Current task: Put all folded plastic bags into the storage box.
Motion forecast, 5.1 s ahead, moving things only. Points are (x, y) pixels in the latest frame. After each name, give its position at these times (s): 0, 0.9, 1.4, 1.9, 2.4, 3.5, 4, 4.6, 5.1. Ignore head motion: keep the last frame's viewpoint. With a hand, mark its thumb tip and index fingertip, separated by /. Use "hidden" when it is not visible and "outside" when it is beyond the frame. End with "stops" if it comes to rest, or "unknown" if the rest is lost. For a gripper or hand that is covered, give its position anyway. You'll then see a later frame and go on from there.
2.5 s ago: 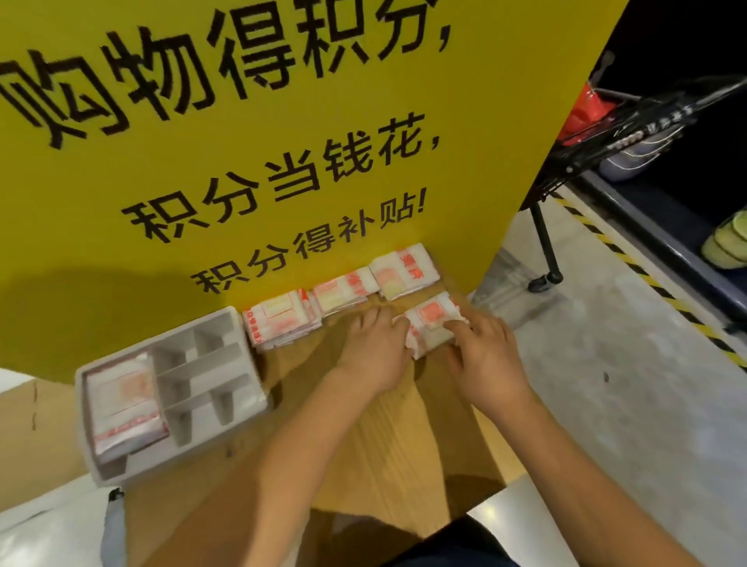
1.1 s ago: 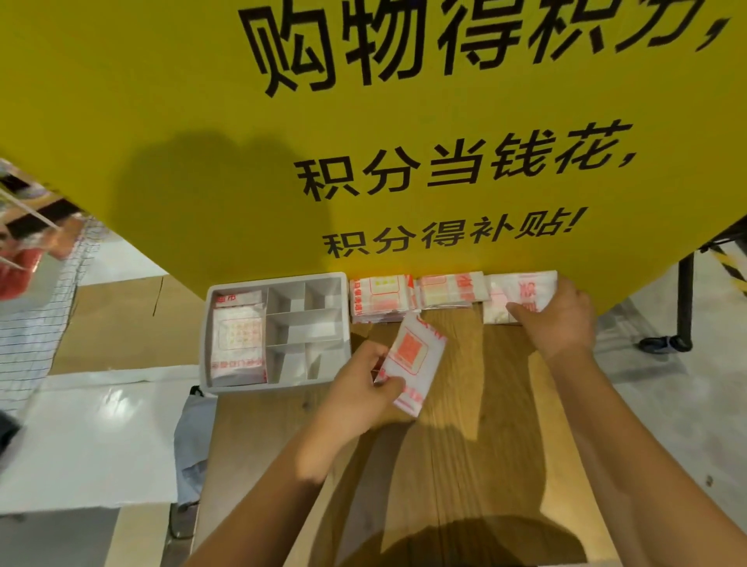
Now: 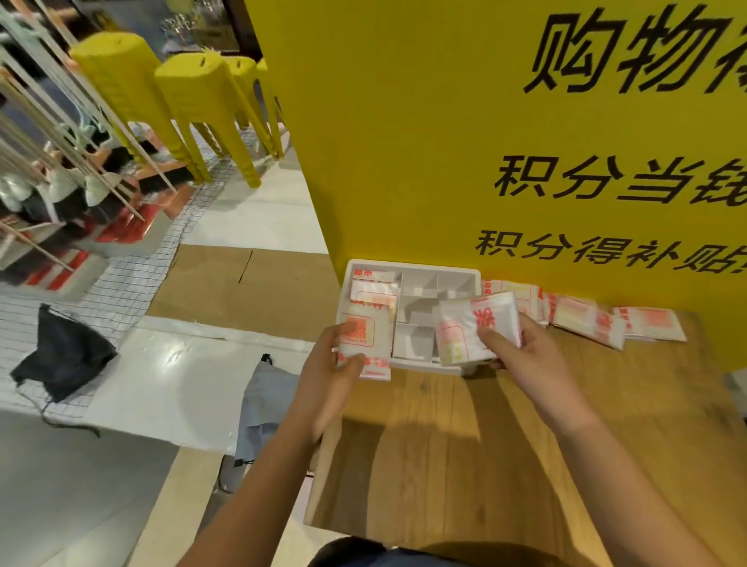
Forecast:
folded white plastic bag with red print: (365, 340) (368, 326) (369, 317) stops
folded white plastic bag with large red characters: (476, 327) (382, 288) (364, 305) (370, 311) (378, 306) (376, 306) (377, 308) (380, 306) (361, 301)
left hand: (363, 355)/(356, 327) (366, 344)/(362, 303) (358, 329)/(347, 276) (356, 349)/(367, 304) (366, 336)/(374, 273) (358, 331)/(370, 293) (376, 330)/(374, 279) (365, 340)/(373, 277) (464, 339)/(469, 292)
right hand: (482, 328)/(481, 312) (390, 292)/(385, 282) (375, 311)/(375, 272) (375, 314)/(382, 287) (388, 324)/(392, 294) (372, 335)/(391, 295) (366, 329)/(382, 275) (374, 336)/(390, 283) (495, 346)/(504, 306)

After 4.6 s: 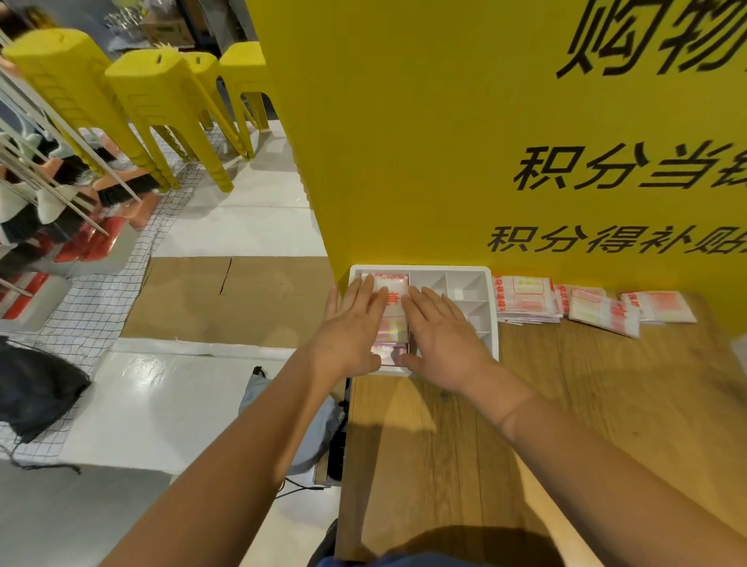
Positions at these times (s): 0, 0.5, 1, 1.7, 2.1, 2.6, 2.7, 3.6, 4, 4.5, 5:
folded white plastic bag with large red characters: (391, 313) (370, 310) stops
folded white plastic bag with red print: (605, 312) (605, 312) (605, 312) (624, 364) (576, 362) (458, 310) (457, 312) (424, 307) (429, 308) (438, 308) (447, 309)
folded white plastic bag with red print: (659, 307) (659, 307) (659, 307) (644, 315) (642, 347) (516, 341) (506, 333) (432, 318) (434, 319) (440, 320) (446, 321)
left hand: (381, 352)/(383, 284) (489, 343)/(488, 293) (591, 328)/(600, 292) (616, 356)/(629, 345) (585, 363)/(595, 344) (449, 304)/(459, 296) (446, 307)/(456, 298) (414, 304)/(424, 285) (417, 314)/(425, 300) (481, 308)/(491, 294) (423, 343)/(418, 333)
right hand: (392, 348)/(402, 289) (522, 347)/(525, 305) (653, 345)/(652, 319) (653, 320)/(644, 290) (648, 344)/(652, 333) (520, 345)/(511, 334) (509, 339)/(502, 328) (442, 319)/(449, 304) (447, 323)/(450, 307) (519, 328)/(521, 313) (447, 385)/(443, 370)

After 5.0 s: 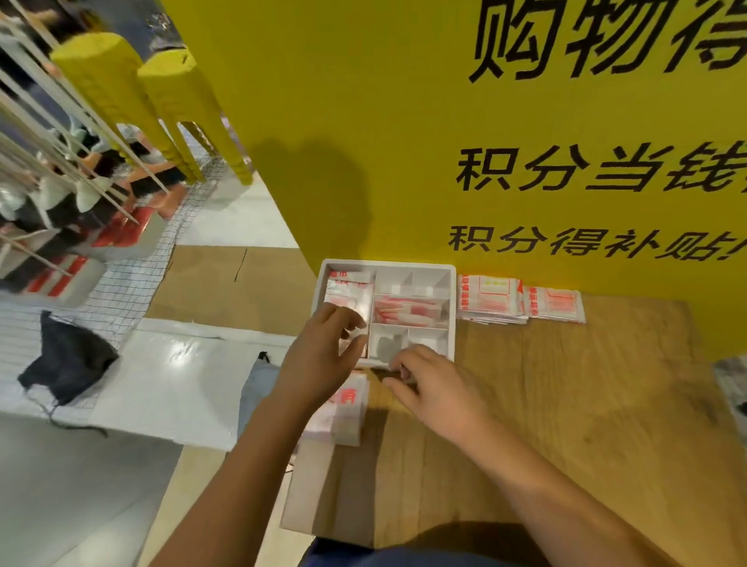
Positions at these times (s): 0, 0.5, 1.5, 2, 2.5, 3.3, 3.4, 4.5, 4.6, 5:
folded white plastic bag with large red characters: (338, 410) (328, 415) (346, 312) (347, 320) (346, 325) (346, 310) (346, 311) (333, 305) stops
folded white plastic bag with red print: (490, 296) (490, 296) (490, 296) (490, 296) (490, 296) (490, 296) (490, 296) (501, 298) (499, 303) (517, 359)
folded white plastic bag with red print: (554, 304) (554, 304) (554, 304) (554, 304) (554, 304) (554, 304) (554, 304) (549, 304) (545, 304) (535, 310)
left hand: (366, 337)/(362, 327) (323, 410)/(316, 404) (336, 333)/(336, 294) (340, 325)/(345, 284) (337, 337)/(342, 294) (335, 326)/(335, 276) (335, 326)/(333, 275) (476, 315)/(492, 282) (481, 322)/(496, 285) (501, 355)/(520, 327)
right hand: (386, 378)/(387, 364) (329, 404)/(349, 390) (354, 314)/(359, 279) (348, 315)/(350, 278) (339, 325)/(346, 289) (337, 323)/(351, 288) (338, 322)/(352, 287) (567, 326)/(571, 297) (569, 319)/(571, 290) (549, 322)/(552, 291)

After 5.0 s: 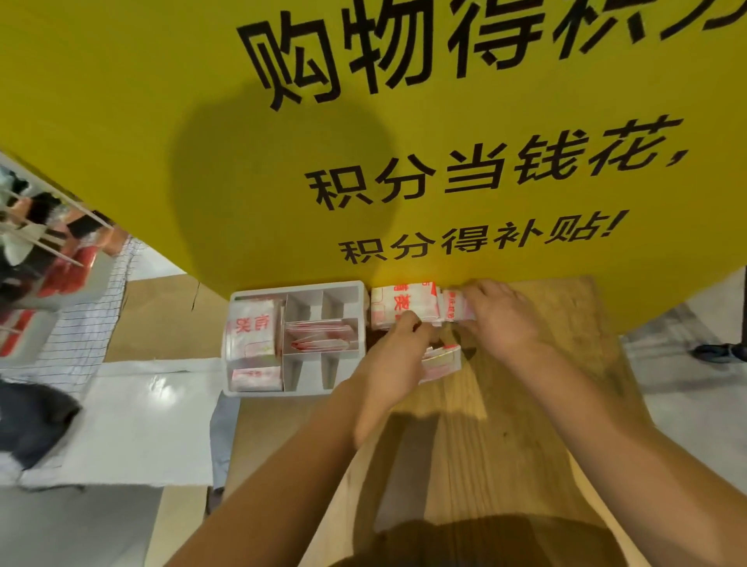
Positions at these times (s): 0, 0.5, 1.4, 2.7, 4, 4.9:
folded white plastic bag with red print: (434, 364) (378, 385) (317, 338) (302, 335) hidden hidden
folded white plastic bag with red print: (460, 305) (475, 339) (333, 369) (319, 344) hidden hidden
folded white plastic bag with red print: (405, 303) (405, 303) (405, 303) (405, 303) (425, 348) (324, 346)
folded white plastic bag with red print: hidden hidden hidden hidden (443, 324) (410, 327)
left hand: (415, 363)/(432, 331) (364, 384)/(381, 354) (297, 345)/(306, 330) (291, 351)/(289, 337) (405, 353)/(414, 315) (295, 347)/(298, 335)
right hand: (461, 321)/(463, 288) (467, 362)/(485, 330) (327, 376)/(323, 355) (342, 359)/(330, 350) (440, 343)/(441, 315) (407, 339)/(412, 306)

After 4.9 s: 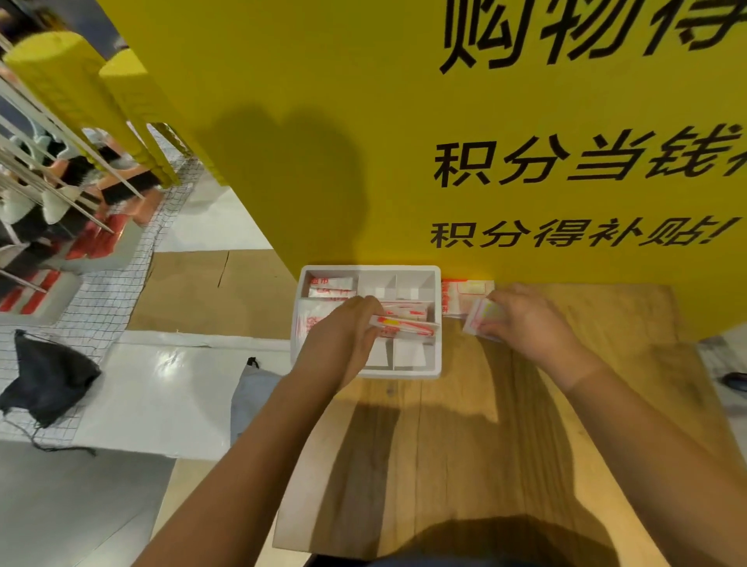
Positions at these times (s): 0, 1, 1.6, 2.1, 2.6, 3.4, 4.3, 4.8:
folded white plastic bag with red print: (402, 326) (399, 308) (399, 302) (394, 307) (382, 303) (398, 314) (373, 305) (382, 305)
folded white plastic bag with red print: (483, 317) (397, 331) (390, 329) (398, 329) (397, 314) (425, 326) (380, 319) (393, 317)
left hand: (380, 323)/(382, 311) (359, 320)/(372, 298) (360, 321)/(379, 300) (362, 325)/(383, 309) (364, 313)/(380, 297) (366, 331)/(391, 311) (358, 315)/(361, 306) (365, 317)/(370, 307)
right hand: (480, 328)/(485, 296) (409, 341)/(397, 334) (396, 323)/(389, 316) (411, 323)/(402, 310) (415, 335)/(408, 321) (436, 334)/(434, 322) (422, 345)/(398, 322) (417, 335)/(408, 313)

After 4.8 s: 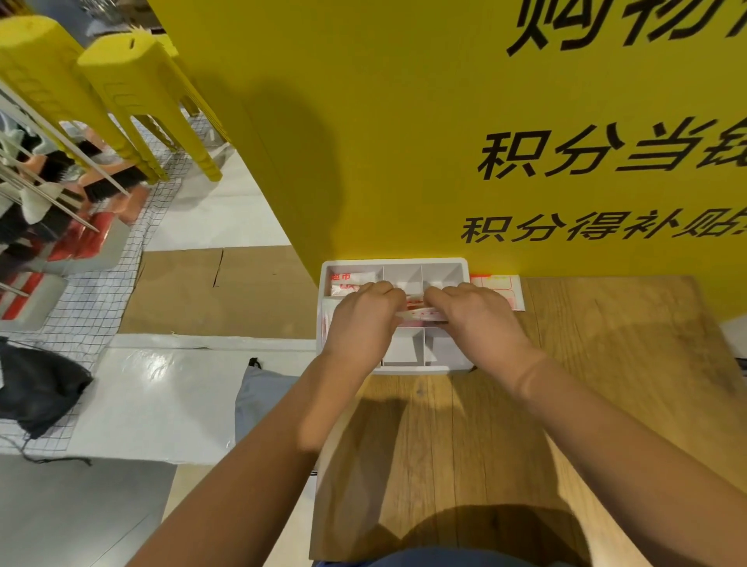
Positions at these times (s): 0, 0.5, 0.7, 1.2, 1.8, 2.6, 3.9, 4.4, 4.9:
folded white plastic bag with red print: (497, 290) (497, 290) (497, 290) (496, 294) (508, 335) (447, 268) (403, 292) (416, 298) (413, 292)
left hand: (394, 316)/(400, 306) (404, 322)/(407, 318) (404, 328)/(407, 323) (438, 316)/(437, 306) (451, 317)/(458, 308) (403, 322)/(413, 292) (392, 339)/(408, 319) (396, 333)/(411, 314) (397, 333)/(410, 315)
right hand: (447, 334)/(439, 311) (444, 322)/(445, 315) (452, 336)/(447, 322) (507, 297)/(507, 280) (500, 343)/(512, 308) (454, 275)/(435, 257) (430, 298)/(411, 290) (434, 293)/(420, 293) (440, 292)/(420, 276)

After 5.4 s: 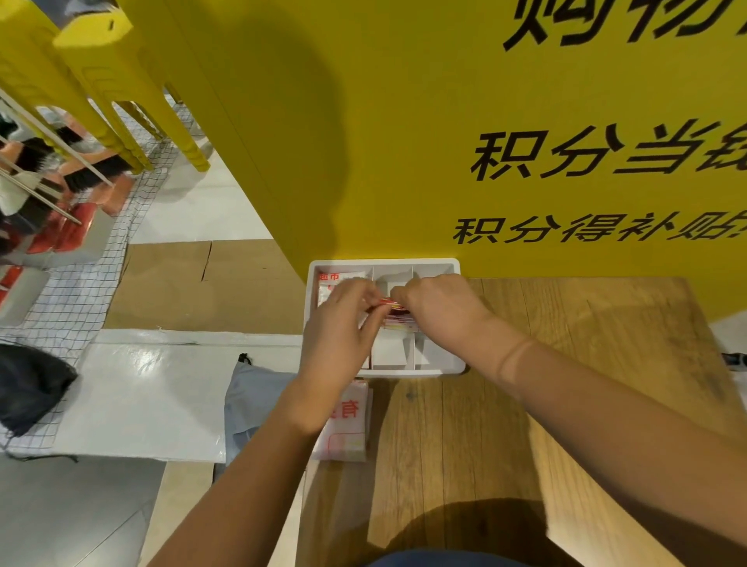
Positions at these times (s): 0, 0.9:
right hand: (420, 293)/(395, 279) (436, 297)/(431, 288)

